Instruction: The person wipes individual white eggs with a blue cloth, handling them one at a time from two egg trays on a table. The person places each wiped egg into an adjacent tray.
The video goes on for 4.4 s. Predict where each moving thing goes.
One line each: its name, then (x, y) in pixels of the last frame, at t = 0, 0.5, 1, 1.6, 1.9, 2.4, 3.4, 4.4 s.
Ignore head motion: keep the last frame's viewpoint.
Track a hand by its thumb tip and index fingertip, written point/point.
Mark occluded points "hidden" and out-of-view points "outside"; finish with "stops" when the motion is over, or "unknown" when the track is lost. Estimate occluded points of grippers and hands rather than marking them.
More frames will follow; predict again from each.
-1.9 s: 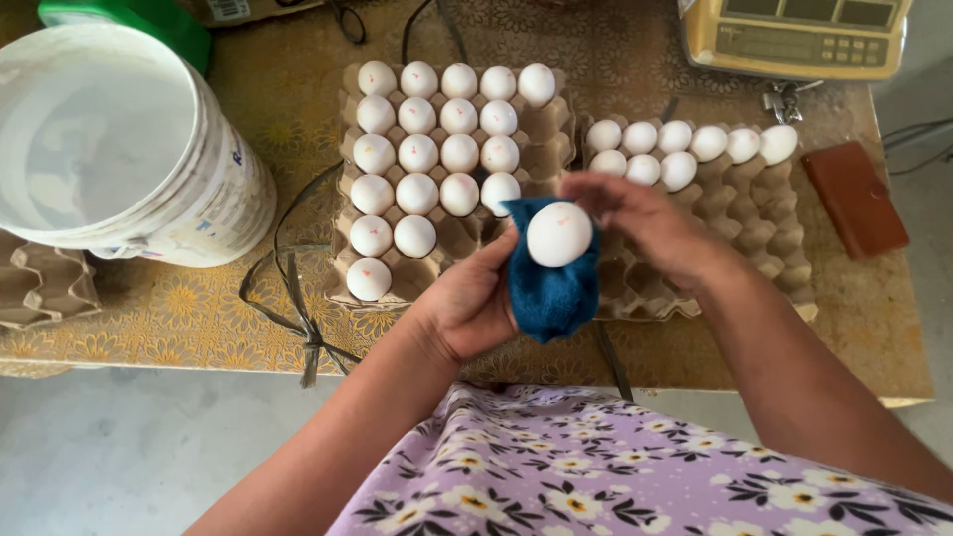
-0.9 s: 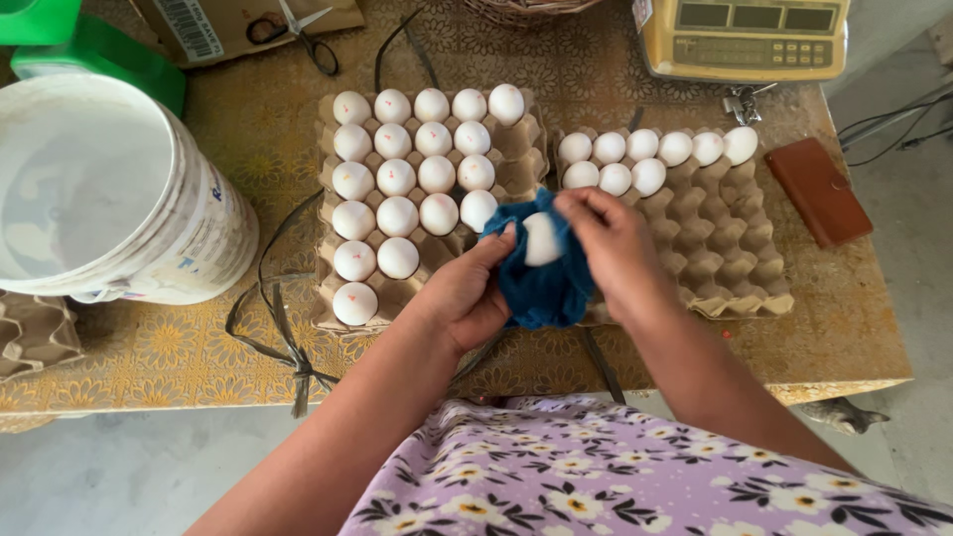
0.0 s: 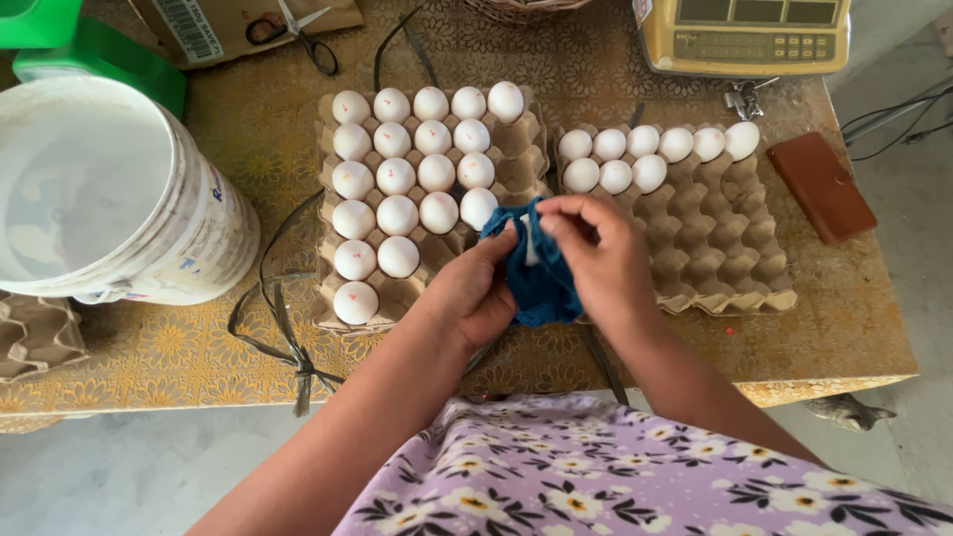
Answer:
blue cloth: (541, 278) (543, 283) (551, 275) (531, 266) (538, 276) (532, 270) (543, 280) (563, 279)
white egg: (532, 241) (540, 245) (551, 233) (542, 236) (538, 237) (539, 238) (540, 239) (561, 240)
left hand: (511, 221)/(534, 225) (510, 231)/(533, 230) (527, 222)/(555, 232) (512, 225)/(535, 222) (508, 221)/(533, 226) (510, 221)/(537, 226) (505, 221)/(527, 223) (532, 214)/(551, 219)
right hand: (549, 222)/(542, 213) (552, 200)/(542, 201) (558, 188)/(548, 183) (537, 231)/(538, 219) (556, 217)/(553, 207) (531, 237)/(537, 219) (560, 200)/(550, 201) (588, 192)/(574, 196)

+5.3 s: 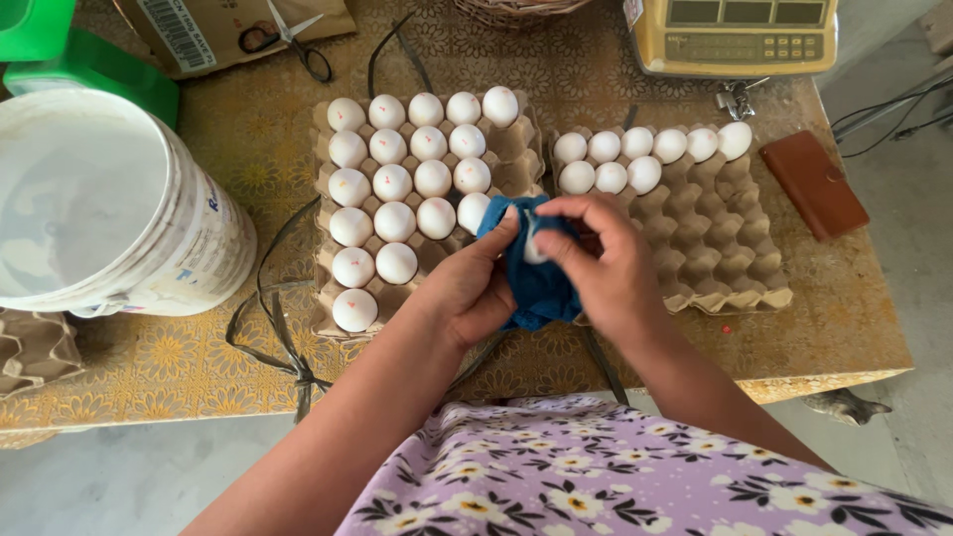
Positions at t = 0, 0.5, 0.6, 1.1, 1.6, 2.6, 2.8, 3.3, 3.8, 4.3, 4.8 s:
right hand: (541, 236)/(543, 215) (548, 214)/(545, 211) (568, 205)/(561, 203) (543, 234)/(541, 217) (550, 236)/(556, 214) (566, 223)/(567, 207) (570, 213)/(564, 204) (564, 219)/(556, 201) (566, 211)/(553, 206) (566, 238)/(566, 227) (558, 216)/(554, 211)

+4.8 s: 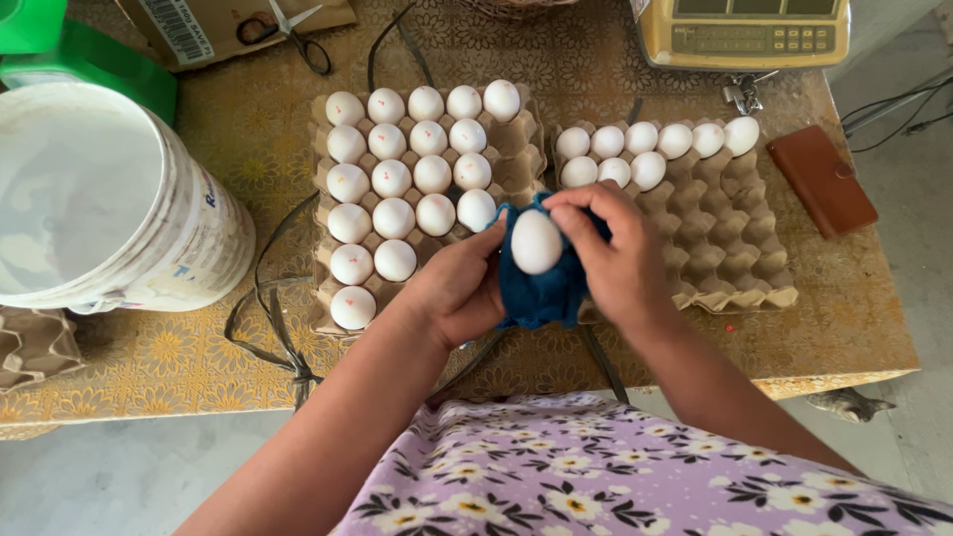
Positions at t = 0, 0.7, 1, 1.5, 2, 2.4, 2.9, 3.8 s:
blue cloth: (542, 283) (532, 279) (537, 285) (533, 285) (533, 288) (547, 291) (550, 294) (492, 315)
white egg: (536, 241) (534, 241) (543, 244) (544, 242) (540, 244) (563, 242) (696, 158) hidden
white egg: (502, 100) (502, 100) (502, 100) (502, 100) (502, 100) (502, 100) (502, 100) (462, 124)
left hand: (501, 214)/(547, 224) (499, 210)/(535, 220) (500, 225)/(536, 232) (509, 224)/(544, 230) (501, 214)/(534, 229) (526, 231)/(563, 243) (515, 245)/(563, 262) (429, 268)/(484, 268)
right hand: (558, 211)/(554, 207) (544, 274)/(557, 220) (548, 256)/(534, 213) (567, 228)/(543, 208) (533, 278)/(539, 208) (556, 282)/(552, 204) (678, 173)/(709, 130) (483, 130)/(469, 86)

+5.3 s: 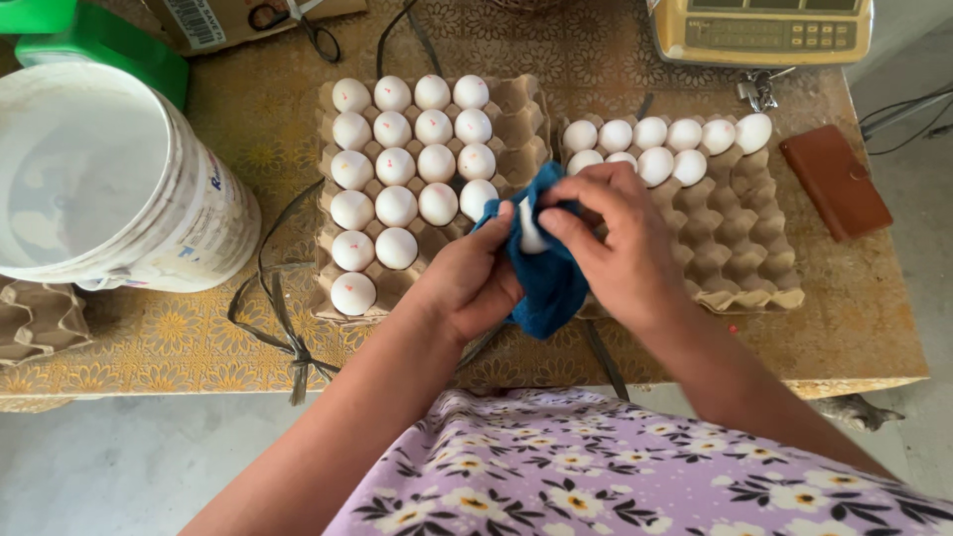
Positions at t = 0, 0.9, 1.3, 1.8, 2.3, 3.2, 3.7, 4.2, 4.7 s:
blue cloth: (545, 271) (550, 239) (549, 262) (671, 225) (566, 291) (527, 268) (543, 256) (509, 259) (551, 244)
white egg: (532, 226) (561, 156) (556, 159) (506, 214) (546, 245) (470, 219) (441, 193) (399, 198) (430, 206)
left hand: (505, 201)/(550, 205) (496, 131)/(544, 143) (526, 150)/(532, 151) (503, 185)/(517, 207) (531, 211)/(548, 263) (510, 217)/(481, 171) (451, 166)/(485, 163) (389, 163)/(442, 187) (435, 182)/(445, 204)
right hand: (555, 214)/(558, 195) (617, 287)/(593, 272) (605, 326)/(585, 312) (803, 124)/(733, 138) (539, 283)/(543, 221) (523, 240)/(491, 197) (544, 188)/(514, 187) (597, 237)/(594, 232) (577, 175)/(540, 184)

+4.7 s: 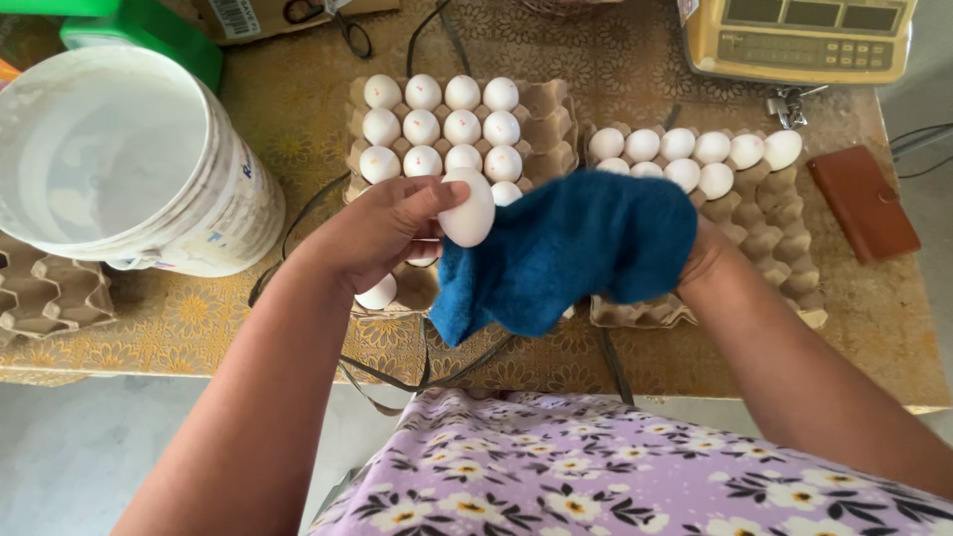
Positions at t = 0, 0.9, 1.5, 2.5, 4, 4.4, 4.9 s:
blue cloth: (573, 250) (586, 259) (552, 257) (551, 266) (550, 274) (549, 275) (555, 271)
white egg: (466, 207) (635, 194) (567, 195) (559, 219) (559, 237) (548, 225) (569, 226)
left hand: (462, 184)/(469, 206) (543, 253)/(559, 246) (515, 216)/(527, 201) (523, 205)/(550, 197) (534, 220)/(553, 194) (506, 204)/(545, 209) (529, 207)/(551, 203)
right hand: (603, 183)/(565, 190) (637, 159)/(595, 173) (597, 174)/(558, 182) (569, 196)/(560, 183) (567, 206)/(559, 195) (581, 206)/(566, 190) (603, 191)/(589, 186)

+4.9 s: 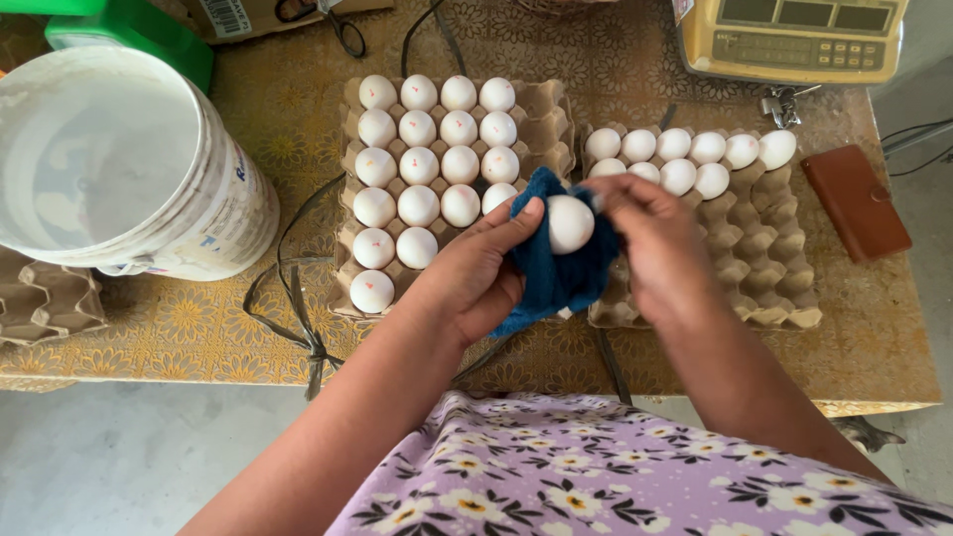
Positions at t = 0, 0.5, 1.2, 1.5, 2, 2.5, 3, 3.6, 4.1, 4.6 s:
blue cloth: (554, 268) (568, 276) (553, 276) (526, 258) (535, 263) (540, 268) (540, 268) (533, 260) (538, 263) (552, 271)
white egg: (567, 223) (562, 225) (554, 229) (550, 225) (544, 217) (553, 236) (548, 212) (544, 229) (546, 217) (564, 236)
left hand: (528, 204)/(550, 200) (527, 206)/(563, 221) (515, 209)/(553, 221) (502, 194)/(542, 209) (507, 194)/(527, 192) (518, 200)/(547, 203) (513, 210)/(547, 213) (510, 188)/(544, 193) (508, 190)/(539, 195) (533, 202)/(556, 194)
right hand: (602, 188)/(588, 183) (575, 194)/(559, 185) (566, 188)/(561, 187) (532, 249)/(528, 230) (581, 201)/(570, 193) (552, 216)/(547, 204) (564, 202)/(554, 186) (564, 215)/(552, 195) (571, 215)/(565, 195) (570, 194)/(559, 186)

